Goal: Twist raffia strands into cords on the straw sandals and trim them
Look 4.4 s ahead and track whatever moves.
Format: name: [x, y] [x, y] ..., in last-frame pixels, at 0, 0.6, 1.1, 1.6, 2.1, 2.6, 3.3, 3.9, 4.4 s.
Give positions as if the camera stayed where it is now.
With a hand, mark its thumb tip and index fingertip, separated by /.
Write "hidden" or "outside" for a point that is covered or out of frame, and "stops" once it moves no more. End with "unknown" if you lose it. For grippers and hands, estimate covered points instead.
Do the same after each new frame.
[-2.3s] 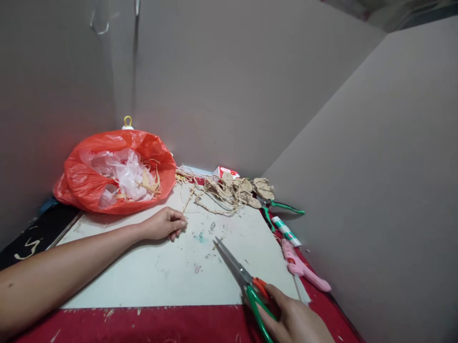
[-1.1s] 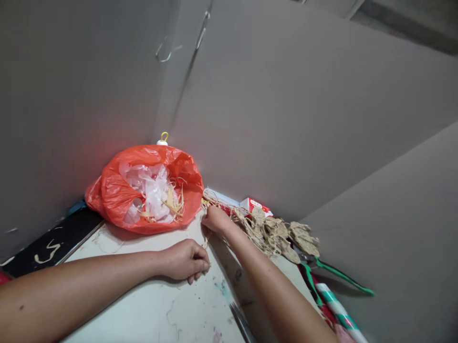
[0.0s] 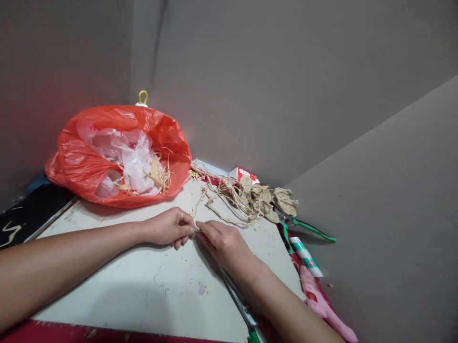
short flat raffia strand: hidden hidden hidden hidden [237, 255] [237, 255] [237, 255] [252, 251] [265, 255]
right hand: [203, 233]/[194, 225] [204, 237]/[202, 244] [204, 237]/[208, 247] [209, 240]/[211, 248] [268, 223]/[263, 226] [290, 250]/[285, 250] [281, 247]/[271, 238] [278, 240]/[278, 245] [279, 230]/[280, 229]

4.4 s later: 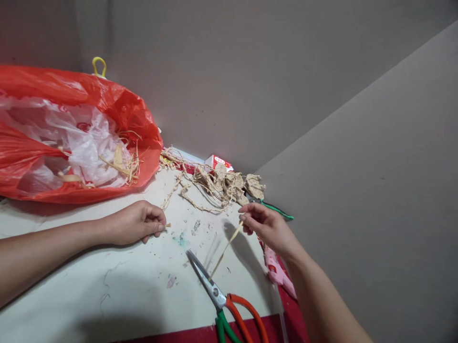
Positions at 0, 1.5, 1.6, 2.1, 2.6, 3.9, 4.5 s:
tangled twisted raffia cord: [195, 192] [186, 176] [187, 178] [190, 181] [195, 183] [195, 186] [195, 187]
short flat raffia strand: [229, 244] [209, 239] stops
left hand: [169, 228]/[163, 235] [167, 204]/[160, 207] [166, 203]/[160, 206] [169, 217]/[164, 220] [168, 210]/[164, 214] [162, 201]/[161, 204] [154, 213]/[156, 221]
right hand: [246, 216]/[246, 215] [173, 201]/[172, 199] [173, 207]/[173, 211] [174, 212]/[174, 221] [165, 208]/[169, 219] [165, 202]/[170, 214] [162, 208]/[162, 215]

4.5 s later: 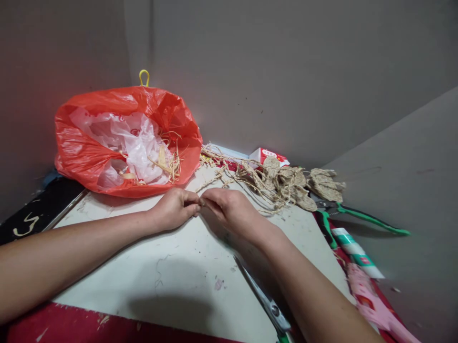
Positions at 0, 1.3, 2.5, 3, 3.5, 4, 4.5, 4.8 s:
tangled twisted raffia cord: [242, 183] [246, 187] [257, 189] [263, 188] [262, 186] [261, 186] [264, 187] [270, 186]
left hand: [197, 209]/[199, 217] [198, 191]/[197, 193] [198, 198]/[197, 187] [195, 199]/[193, 197] [194, 188]/[192, 199] [196, 199]/[191, 204] [197, 201]/[196, 211] [203, 202]/[200, 212]
right hand: [205, 203]/[205, 211] [201, 196]/[206, 203] [202, 184]/[205, 190] [199, 185]/[204, 194] [201, 187]/[207, 195] [199, 188]/[205, 197] [198, 191]/[204, 198] [202, 189]/[207, 195]

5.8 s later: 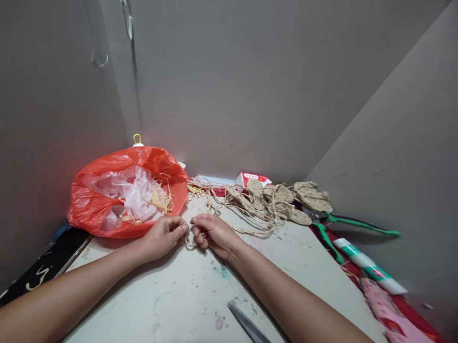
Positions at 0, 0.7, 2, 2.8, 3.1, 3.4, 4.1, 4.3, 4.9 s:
left hand: [191, 227]/[187, 237] [192, 231]/[188, 229] [188, 228]/[184, 232] [187, 234]/[182, 235] [187, 240]/[185, 246] [184, 231]/[183, 239] [184, 230]/[183, 233] [183, 229]/[184, 232] [181, 228]/[184, 230]
right hand: [191, 220]/[195, 225] [198, 214]/[199, 219] [193, 230]/[187, 235] [191, 228]/[187, 229] [187, 225]/[186, 232] [186, 224]/[185, 228] [184, 228]/[186, 230] stops

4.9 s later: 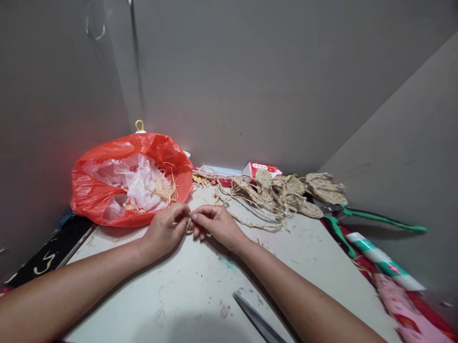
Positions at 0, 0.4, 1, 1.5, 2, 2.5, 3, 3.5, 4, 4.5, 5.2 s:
tangled twisted raffia cord: [251, 203] [251, 203] [245, 205] [243, 207] [240, 209] [245, 207] [247, 206] [248, 207] [248, 206] [198, 150] [261, 192]
left hand: [185, 218]/[188, 220] [185, 218]/[188, 218] [184, 219]/[187, 218] [184, 217]/[186, 210] [181, 217]/[187, 215] [195, 217]/[197, 229] [195, 219]/[191, 223] [189, 209]/[185, 215] [181, 198]/[174, 214] unknown
right hand: [189, 216]/[191, 222] [195, 221]/[190, 223] [194, 218]/[193, 224] [195, 228]/[192, 230] [191, 212]/[194, 220] [195, 205]/[199, 212] [194, 207]/[195, 210] [198, 202]/[200, 210] [205, 213]/[199, 213] [237, 182]/[238, 156] [288, 125]/[272, 143]

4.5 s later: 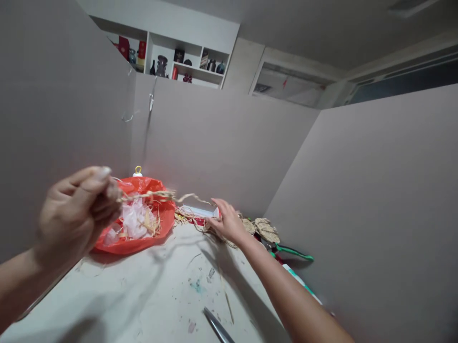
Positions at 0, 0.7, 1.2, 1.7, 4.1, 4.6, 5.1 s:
tangled twisted raffia cord: [188, 197] [215, 221] [191, 247] [155, 234] [370, 286] [375, 296] [309, 292]
ball of raffia twine: hidden [226, 247] [226, 247] [233, 299] hidden hidden hidden
left hand: [112, 172]/[102, 198] [145, 215]/[140, 185] [191, 251]/[187, 257] [165, 246]/[161, 248] [207, 297]/[218, 280] [219, 256]/[217, 256] [198, 243]/[197, 243]
right hand: [209, 219]/[210, 202] [226, 192]/[223, 198] [229, 235]/[218, 213] [233, 304]/[233, 302] [360, 264]/[361, 276] [386, 259]/[388, 277] [307, 252]/[312, 267]

